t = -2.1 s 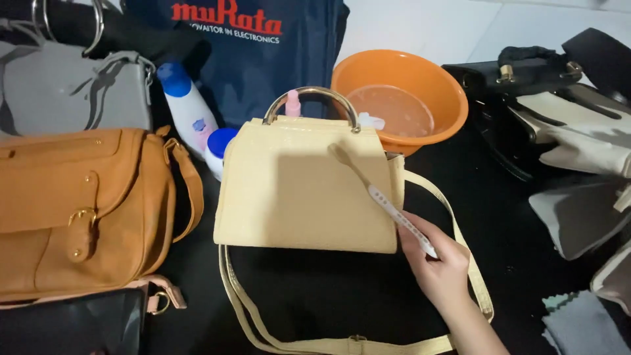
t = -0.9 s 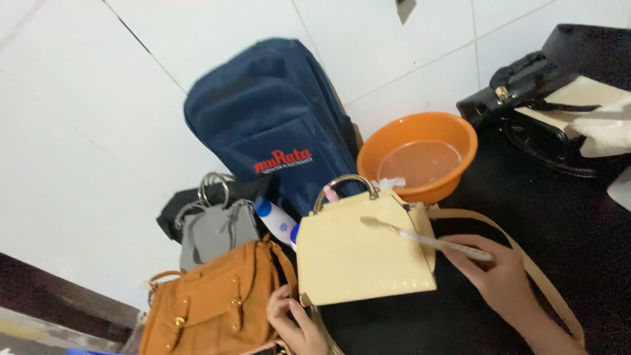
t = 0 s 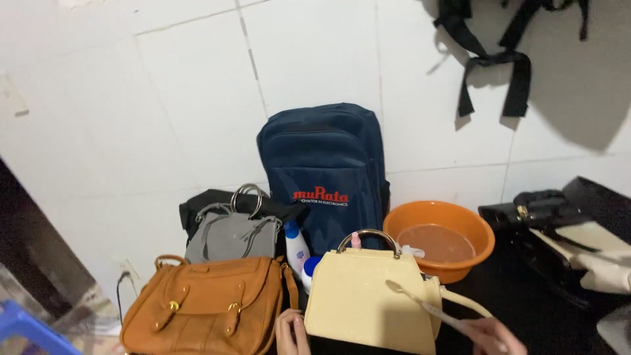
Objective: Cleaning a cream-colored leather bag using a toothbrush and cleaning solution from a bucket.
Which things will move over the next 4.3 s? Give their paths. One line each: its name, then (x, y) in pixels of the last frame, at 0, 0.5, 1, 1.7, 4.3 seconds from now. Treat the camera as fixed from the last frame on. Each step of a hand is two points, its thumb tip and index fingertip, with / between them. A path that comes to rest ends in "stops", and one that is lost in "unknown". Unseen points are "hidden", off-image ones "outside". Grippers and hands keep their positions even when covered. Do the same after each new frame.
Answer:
white toothbrush: (439, 314) (440, 317) (432, 313) (455, 322) hidden
right hand: (463, 325)/(464, 323) (467, 330)/(460, 326) (462, 324)/(453, 314) (490, 330)/(479, 330) (491, 346)/outside

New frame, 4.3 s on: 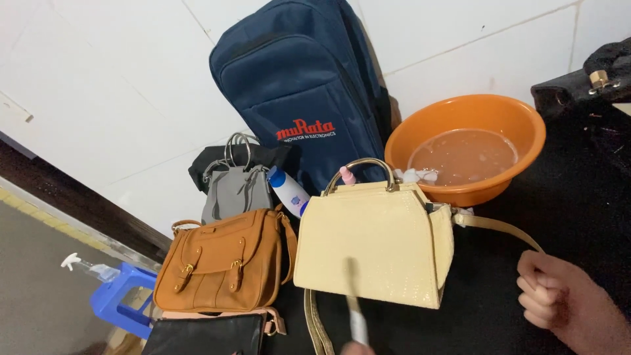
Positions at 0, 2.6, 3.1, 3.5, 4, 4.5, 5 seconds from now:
white toothbrush: hidden hidden hidden (327, 309) (327, 316) (328, 316) (312, 315)

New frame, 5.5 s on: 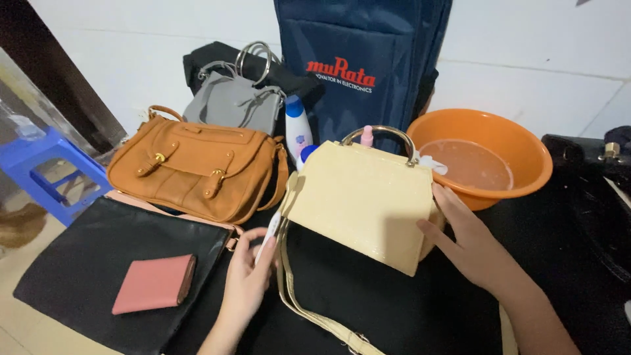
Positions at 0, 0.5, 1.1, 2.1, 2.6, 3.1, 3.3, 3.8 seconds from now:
white toothbrush: (275, 223) (305, 223) (284, 233) (280, 231) (274, 230) (275, 232) (278, 233) (284, 237)
left hand: (272, 241)/(273, 237) (291, 235)/(295, 227) (279, 248)/(284, 243) (272, 250)/(277, 246) (264, 251)/(268, 245) (267, 250)/(271, 244) (271, 251)/(276, 246) (279, 257)/(278, 247)
right hand: (417, 218)/(425, 173) (416, 221)/(427, 174) (440, 221)/(453, 162) (568, 306)/(553, 254) (573, 258)/(574, 228) (562, 249)/(547, 209) (498, 246)/(508, 187) (426, 239)/(444, 213)

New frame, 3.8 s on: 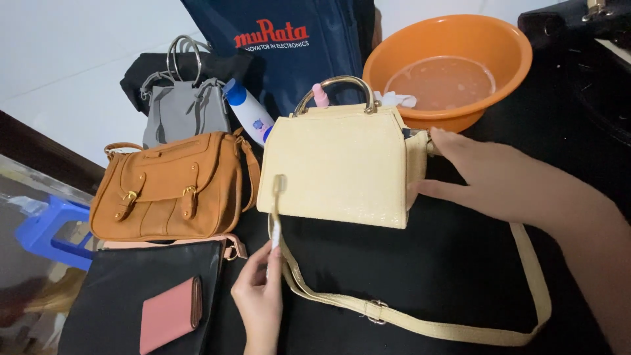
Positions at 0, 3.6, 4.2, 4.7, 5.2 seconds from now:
white toothbrush: (276, 231) (300, 249) (344, 262) (312, 243) (304, 241)
left hand: (278, 253)/(275, 242) (302, 281)/(297, 262) (348, 300)/(344, 270) (316, 280)/(307, 248) (306, 276)/(298, 247)
right hand: (411, 187)/(426, 149) (573, 65)/(536, 84) (435, 205)/(418, 201) (432, 211)/(415, 208) (438, 221)/(414, 210)

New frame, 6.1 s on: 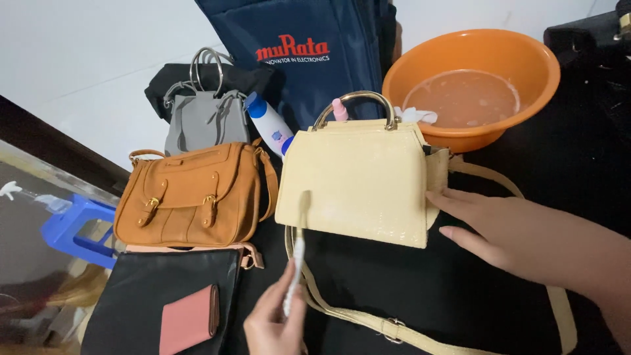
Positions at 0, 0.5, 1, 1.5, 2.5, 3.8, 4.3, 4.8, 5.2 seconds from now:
white toothbrush: (298, 251) (341, 258) (304, 238) (322, 224) (370, 256) (289, 258) (314, 261) (342, 261) (370, 260)
left hand: (299, 289)/(291, 261) (336, 300)/(331, 270) (301, 272)/(297, 246) (319, 261)/(314, 231) (362, 299)/(360, 266) (290, 296)/(278, 267) (315, 303)/(304, 268) (345, 310)/(332, 270) (371, 313)/(363, 269)

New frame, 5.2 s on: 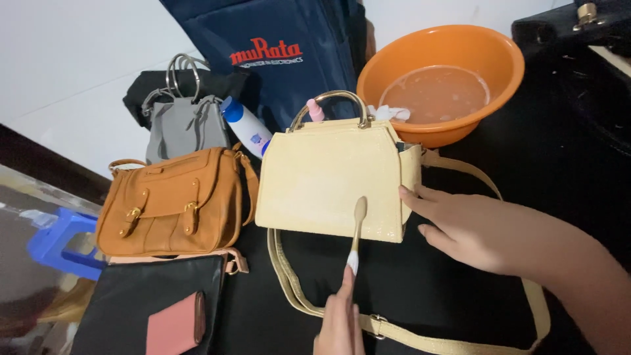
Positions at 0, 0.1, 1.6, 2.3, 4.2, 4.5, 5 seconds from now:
white toothbrush: (353, 258) (338, 246) (282, 235) (284, 246) (287, 245) hidden hidden
left hand: (355, 311)/(345, 268) (346, 296)/(332, 254) (285, 274)/(279, 244) (284, 279)/(282, 253) (285, 287)/(279, 255) unknown
right hand: (424, 235)/(399, 193) (428, 234)/(405, 193) (423, 233)/(399, 194) (420, 258)/(382, 205) (432, 219)/(459, 249) (418, 224)/(445, 247) (422, 221)/(447, 242)

